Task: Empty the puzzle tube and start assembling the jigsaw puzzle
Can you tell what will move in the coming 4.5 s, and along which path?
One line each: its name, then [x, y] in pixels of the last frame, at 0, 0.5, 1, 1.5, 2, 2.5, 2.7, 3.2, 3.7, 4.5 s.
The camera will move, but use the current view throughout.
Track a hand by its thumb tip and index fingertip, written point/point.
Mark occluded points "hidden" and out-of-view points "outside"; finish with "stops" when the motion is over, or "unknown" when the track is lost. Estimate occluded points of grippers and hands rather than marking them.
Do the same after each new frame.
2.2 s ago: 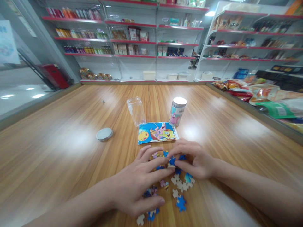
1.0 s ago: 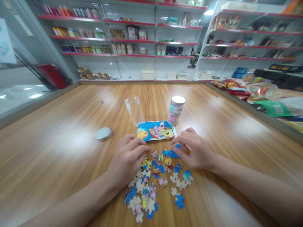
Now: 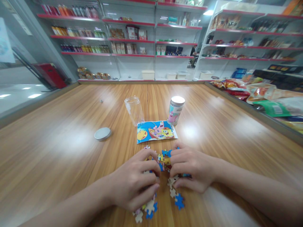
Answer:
pile of jigsaw puzzle pieces: [161, 180] [161, 180] [161, 180] [162, 177] [162, 177] [165, 177] [167, 177] [168, 177] [166, 179] [164, 179]
left hand: [156, 185]/[160, 188] [158, 198]/[165, 196] [159, 192]/[166, 195] [157, 186]/[172, 185] [157, 183]/[169, 185] [159, 192]/[167, 189] [158, 190]/[168, 186] [158, 190]/[167, 185] [156, 207]/[171, 201] [155, 201]/[164, 202]
right hand: [175, 187]/[175, 180] [174, 190]/[174, 182] [173, 187]/[173, 180] [176, 178]/[176, 178] [175, 181]/[171, 182] [180, 182]/[180, 175] [189, 186]/[191, 169] [192, 179]/[195, 178] [185, 172]/[187, 174] [175, 192]/[179, 187]

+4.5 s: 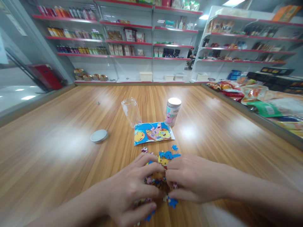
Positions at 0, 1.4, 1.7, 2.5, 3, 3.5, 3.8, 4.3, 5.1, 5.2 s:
pile of jigsaw puzzle pieces: [161, 181] [145, 186] [146, 185] [145, 185] [145, 185] [141, 188] [143, 189] [144, 192] [148, 190] [148, 191]
left hand: [152, 203]/[161, 204] [138, 158]/[150, 162] [135, 160]/[149, 162] [134, 160]/[148, 164] [134, 159]/[148, 164] [138, 165]/[153, 162] [140, 178]/[158, 170] [141, 185]/[160, 176] [140, 202]/[163, 175] [141, 203]/[163, 175]
right hand: [172, 193]/[176, 188] [161, 192]/[157, 186] [161, 192]/[155, 188] [155, 215]/[159, 205] [158, 198]/[156, 196] [154, 222]/[143, 192] [156, 207]/[149, 193] [155, 199]/[151, 192] [165, 204]/[167, 202] [165, 204]/[168, 202]

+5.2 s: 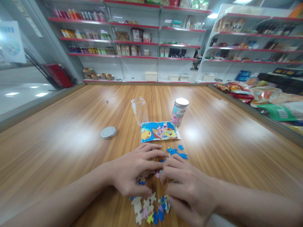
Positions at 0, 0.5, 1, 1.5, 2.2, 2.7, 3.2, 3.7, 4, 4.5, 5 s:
left hand: [147, 197]/[169, 173] [146, 188]/[166, 174] [140, 180]/[166, 174] [137, 179]/[167, 173] [138, 178]/[167, 172] [139, 178]/[166, 172] [141, 177]/[167, 170] [145, 180]/[167, 166] [148, 181]/[168, 164] [154, 159]/[155, 162] [151, 159]/[150, 160]
right hand: [171, 200]/[174, 199] [164, 182]/[165, 180] [161, 199]/[156, 193] [160, 201]/[161, 196] [160, 202]/[158, 194] [159, 203]/[159, 195] [161, 198]/[159, 194] [162, 185]/[161, 185] [163, 181]/[158, 180] [167, 179]/[153, 166] [167, 180]/[154, 161]

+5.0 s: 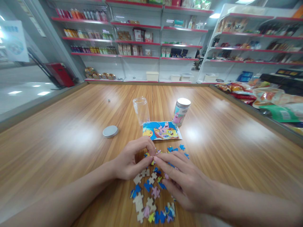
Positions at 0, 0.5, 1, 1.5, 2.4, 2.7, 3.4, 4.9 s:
left hand: [153, 158]/[151, 159] [138, 159]/[135, 158] [139, 161]/[144, 160] [140, 161]/[149, 161] [142, 162]/[142, 165] [144, 171]/[148, 165] [147, 164]/[145, 166] [133, 178]/[141, 176]
right hand: [168, 179]/[156, 161] [163, 192]/[152, 182] [166, 195]/[153, 190] [164, 190]/[160, 192] [159, 208]/[148, 185] [159, 202]/[152, 183] [161, 192]/[156, 183] [162, 211]/[153, 198]

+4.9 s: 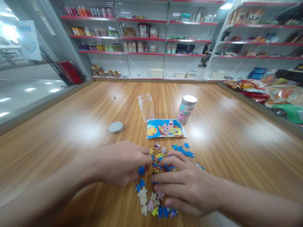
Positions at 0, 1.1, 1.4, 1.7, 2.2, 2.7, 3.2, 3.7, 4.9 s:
pile of jigsaw puzzle pieces: [154, 179] [160, 180] [161, 180] [162, 180] [166, 181] [160, 175] [159, 177] [165, 166] [165, 166]
left hand: [137, 173]/[145, 171] [141, 189]/[149, 191] [141, 187]/[148, 191] [143, 185]/[146, 189] [146, 182]/[143, 186] [146, 180]/[143, 185] [144, 188]/[140, 185] [147, 207]/[151, 194] [156, 199]/[152, 196]
right hand: [165, 206]/[156, 193] [168, 208]/[161, 203] [165, 207]/[162, 195] [167, 197]/[169, 194] [173, 158]/[174, 161] [164, 208]/[154, 193] [167, 204]/[169, 198] outside/[161, 216] [172, 214]/[169, 209]

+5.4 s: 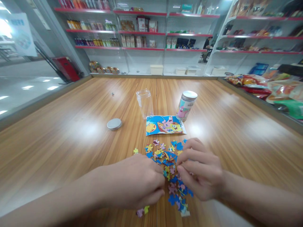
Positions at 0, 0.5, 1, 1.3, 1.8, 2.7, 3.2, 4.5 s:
pile of jigsaw puzzle pieces: [170, 174] [170, 176] [168, 204] [164, 204] [156, 186] [159, 198] stops
pink and dark red puzzle piece: [156, 143] [156, 143] [156, 143] [156, 143] [156, 143] [156, 143] [155, 154] [165, 146]
left hand: [159, 190]/[153, 196] [172, 195]/[173, 152] [156, 200]/[159, 161] [151, 205]/[158, 164] [130, 217]/[143, 167] [140, 159]/[148, 153] [148, 155]/[155, 155] [156, 154]/[163, 152]
right hand: [181, 167]/[185, 176] [169, 181]/[165, 149] [178, 206]/[169, 162] [176, 221]/[163, 172] [177, 209]/[165, 170] [175, 183]/[169, 170] [170, 170]/[163, 169] [170, 146]/[166, 144]

